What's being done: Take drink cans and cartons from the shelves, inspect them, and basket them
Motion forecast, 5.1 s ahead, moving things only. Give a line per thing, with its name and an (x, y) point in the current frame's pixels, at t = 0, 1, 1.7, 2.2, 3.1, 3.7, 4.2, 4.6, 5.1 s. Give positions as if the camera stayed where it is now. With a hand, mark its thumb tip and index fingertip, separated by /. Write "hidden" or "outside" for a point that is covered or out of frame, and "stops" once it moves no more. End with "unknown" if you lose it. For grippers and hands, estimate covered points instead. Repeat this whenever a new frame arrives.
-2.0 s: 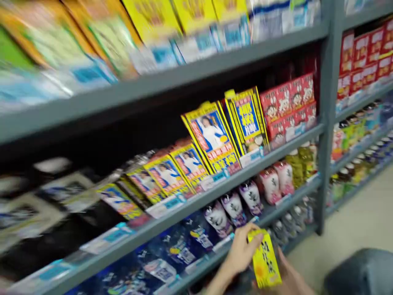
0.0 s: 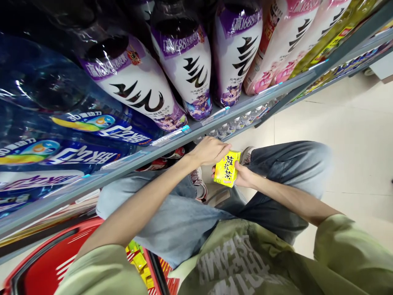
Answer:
left hand: (230, 147)/(221, 154) (230, 146)/(218, 159) (229, 146)/(217, 159) (231, 146)/(217, 159) (231, 147)/(216, 160) (230, 147)/(222, 157) (234, 144)/(233, 156) (226, 135)/(229, 154) (228, 136)/(229, 154)
right hand: (231, 158)/(216, 164) (239, 147)/(219, 170) (239, 146)/(222, 170) (237, 147)/(222, 169) (238, 147)/(221, 170) (235, 148)/(219, 169) (229, 149)/(214, 161) (229, 152)/(215, 162) (226, 157)/(217, 165)

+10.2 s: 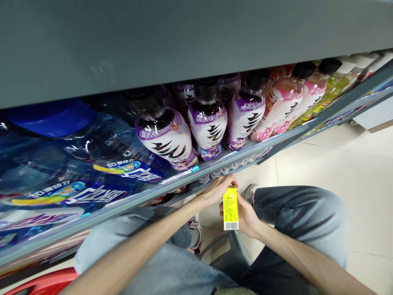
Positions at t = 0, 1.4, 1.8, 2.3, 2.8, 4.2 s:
left hand: (235, 173)/(237, 189) (236, 176)/(241, 182) (237, 177)/(241, 182) (236, 176)/(240, 182) (237, 177)/(240, 182) (233, 169)/(236, 174)
right hand: (234, 192)/(225, 199) (245, 184)/(224, 203) (246, 185)/(224, 204) (244, 185)/(224, 200) (244, 185)/(225, 199) (238, 189)/(222, 198)

